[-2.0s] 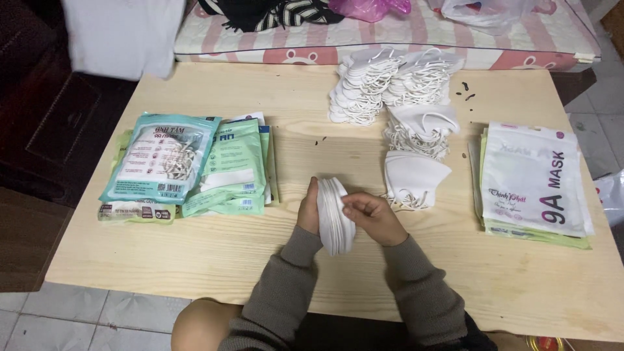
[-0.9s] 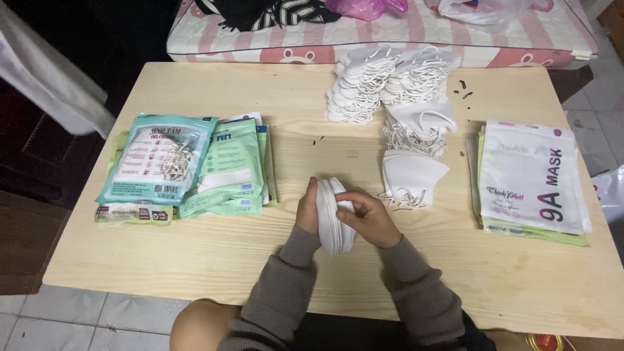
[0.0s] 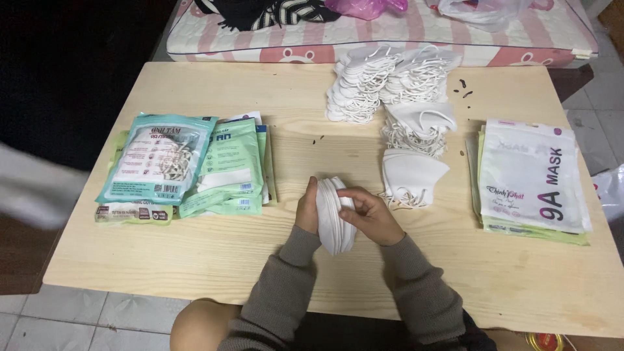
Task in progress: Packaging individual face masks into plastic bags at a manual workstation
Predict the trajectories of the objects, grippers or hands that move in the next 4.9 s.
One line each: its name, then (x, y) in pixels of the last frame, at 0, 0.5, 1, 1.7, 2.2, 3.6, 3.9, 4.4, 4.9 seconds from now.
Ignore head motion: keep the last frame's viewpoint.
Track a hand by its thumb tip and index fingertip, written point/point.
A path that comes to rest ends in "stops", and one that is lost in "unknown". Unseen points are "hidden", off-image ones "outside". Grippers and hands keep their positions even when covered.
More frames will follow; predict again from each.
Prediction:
stack of white face masks: (335, 215) (335, 215) (335, 216) (335, 215) (336, 216) (342, 184) (331, 179) (325, 181) (315, 189)
left hand: (315, 179)/(328, 180) (313, 180)/(326, 183) (314, 179)/(328, 183) (314, 179)/(327, 183) (314, 179)/(325, 180) (347, 201)/(343, 188) (335, 195)/(331, 185) (336, 195)/(331, 189) (326, 204)/(316, 191)
right hand: (339, 212)/(336, 192) (337, 213)/(335, 192) (340, 208)/(334, 194) (336, 212)/(333, 193) (342, 204)/(337, 184) (356, 197)/(365, 173) (391, 176)/(392, 154) (507, 223)/(501, 191) (508, 224)/(497, 195)

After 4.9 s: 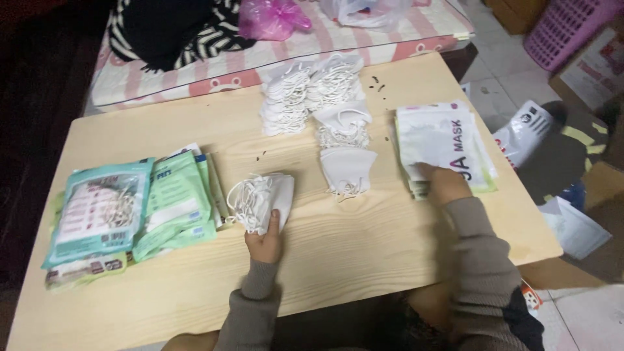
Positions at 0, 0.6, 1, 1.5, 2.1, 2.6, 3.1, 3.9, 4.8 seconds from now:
stack of white face masks: (261, 202) (180, 249) (284, 243) (386, 176) (384, 183) (336, 214) (333, 214) (349, 211) (328, 220)
white 9A MASK plastic bag: (441, 144) (328, 213) (299, 205) (306, 218) (287, 216) (277, 214) (279, 210) (281, 213) (279, 228)
left hand: (275, 212)/(263, 203) (205, 253)/(169, 247) (285, 259)/(282, 241) (336, 209)/(313, 186) (324, 229)/(312, 198) (318, 227)/(313, 217) (310, 225)/(304, 210) (306, 222)/(306, 211) (312, 231)/(307, 208)
right hand: (433, 189)/(420, 167) (302, 205)/(297, 175) (323, 222)/(302, 209) (396, 182)/(393, 169) (391, 188)/(391, 170) (338, 219)/(341, 201) (354, 229)/(348, 218) (341, 218)/(347, 194) (324, 230)/(323, 219)

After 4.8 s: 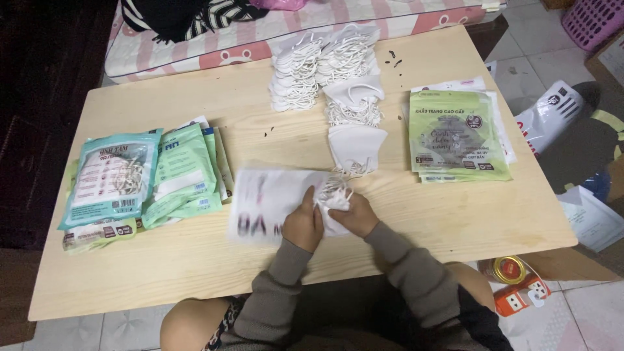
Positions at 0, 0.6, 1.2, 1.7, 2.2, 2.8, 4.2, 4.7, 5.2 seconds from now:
stack of white face masks: (333, 200) (324, 204) hidden hidden hidden (66, 263) (159, 187) (166, 184) (166, 184)
white 9A MASK plastic bag: (283, 205) (280, 210) (276, 216) (320, 224) (300, 247) (76, 249) (160, 178) (169, 178) (169, 178)
left hand: (316, 209)/(311, 187) (328, 218)/(332, 188) (334, 223)/(339, 196) (298, 227)/(278, 213) (270, 252)/(271, 242) (109, 299)/(93, 284) (104, 200)/(79, 191) (166, 223)/(145, 194) (319, 186)/(320, 178)
right hand: (328, 209)/(328, 198) (323, 217)/(320, 199) (334, 219)/(330, 201) (371, 228)/(363, 211) (314, 209)/(304, 195) (240, 256)/(226, 227) (166, 184)/(198, 145) (263, 163)/(268, 139) (367, 154)/(382, 127)

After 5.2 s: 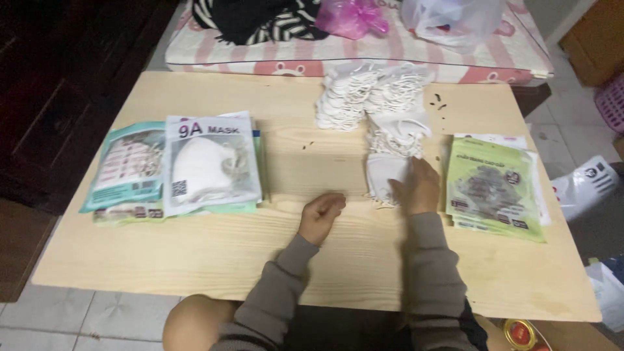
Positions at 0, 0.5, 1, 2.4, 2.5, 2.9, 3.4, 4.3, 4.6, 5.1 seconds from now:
bunch of white face masks: (387, 177) (385, 176) (368, 193) (344, 202) (340, 202) (338, 205) (330, 200) (336, 206) (330, 208) (338, 210)
white face mask: hidden hidden hidden hidden (382, 173) (380, 175) (389, 174) (343, 199) (358, 187) (340, 207)
left hand: (342, 203)/(344, 195) (330, 182)/(335, 179) (324, 179)/(339, 177) (317, 192)/(325, 189) (312, 191)/(319, 188) (316, 187)/(325, 183) (309, 186)/(318, 183) (320, 186)/(329, 184) (315, 190)/(321, 186) (316, 189)/(327, 188)
right hand: (393, 180)/(412, 156) (403, 171)/(408, 166) (376, 172)/(382, 164) (368, 180)/(370, 177) (384, 173)/(392, 166) (389, 184)/(399, 167) (413, 169)/(419, 166) (357, 187)/(361, 184) (380, 177)/(382, 172) (356, 189)/(358, 186)

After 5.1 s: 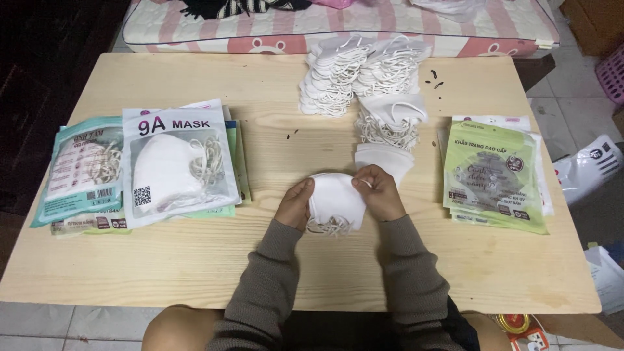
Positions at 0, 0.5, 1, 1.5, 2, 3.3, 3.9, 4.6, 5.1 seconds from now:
bunch of white face masks: (334, 202) (335, 200) (330, 198) (334, 200) (337, 198) (335, 193) (324, 183) (314, 178) (317, 179)
white face mask: (383, 159) (377, 163) (384, 162) (337, 196) hidden hidden hidden hidden hidden
pile of white face masks: (390, 120) (390, 120) (390, 120) (390, 120) (390, 120) (386, 116) (389, 128) (386, 158) (386, 139)
left hand: (312, 180)/(323, 178) (317, 182)/(322, 176) (311, 181)/(316, 175) (309, 178)/(317, 172) (317, 183)/(320, 174) (318, 180)/(319, 166) (306, 173)/(304, 161) (295, 170)/(292, 159) (300, 171)/(297, 160)
right hand: (354, 179)/(357, 175) (385, 169)/(404, 146) (408, 160)/(413, 158) (356, 180)/(358, 178) (383, 165)/(398, 154) (372, 137)/(386, 119) (382, 149)/(386, 124) (361, 190)/(368, 158) (357, 173)/(368, 145)

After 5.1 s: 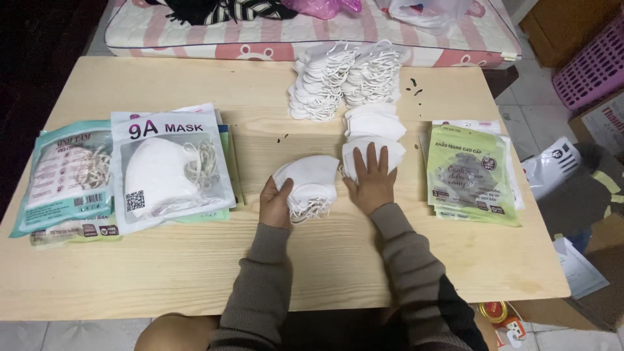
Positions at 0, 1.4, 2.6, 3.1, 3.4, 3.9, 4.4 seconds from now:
bunch of white face masks: (308, 184) (324, 205) (321, 201) (324, 202) stops
white face mask: hidden (374, 159) (371, 162) (328, 198) hidden hidden hidden
white face mask: hidden hidden hidden (376, 155) (370, 162) (374, 163) (334, 198)
left hand: (291, 177)/(288, 166) (303, 184)/(310, 176) (305, 186)/(310, 180) (298, 190)/(302, 189) (306, 186)/(310, 185) (304, 183)/(311, 185) (298, 185)/(305, 189)
right hand: (346, 178)/(356, 151) (335, 187)/(338, 181) (395, 157)/(397, 155) (361, 163)/(362, 160) (374, 160)/(392, 131) (397, 155)/(400, 152) (347, 180)/(349, 174)

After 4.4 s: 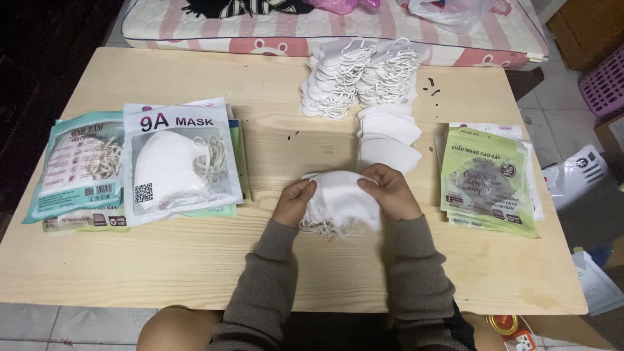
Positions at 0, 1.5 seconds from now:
right hand: (359, 180)/(362, 174) (383, 168)/(405, 149)

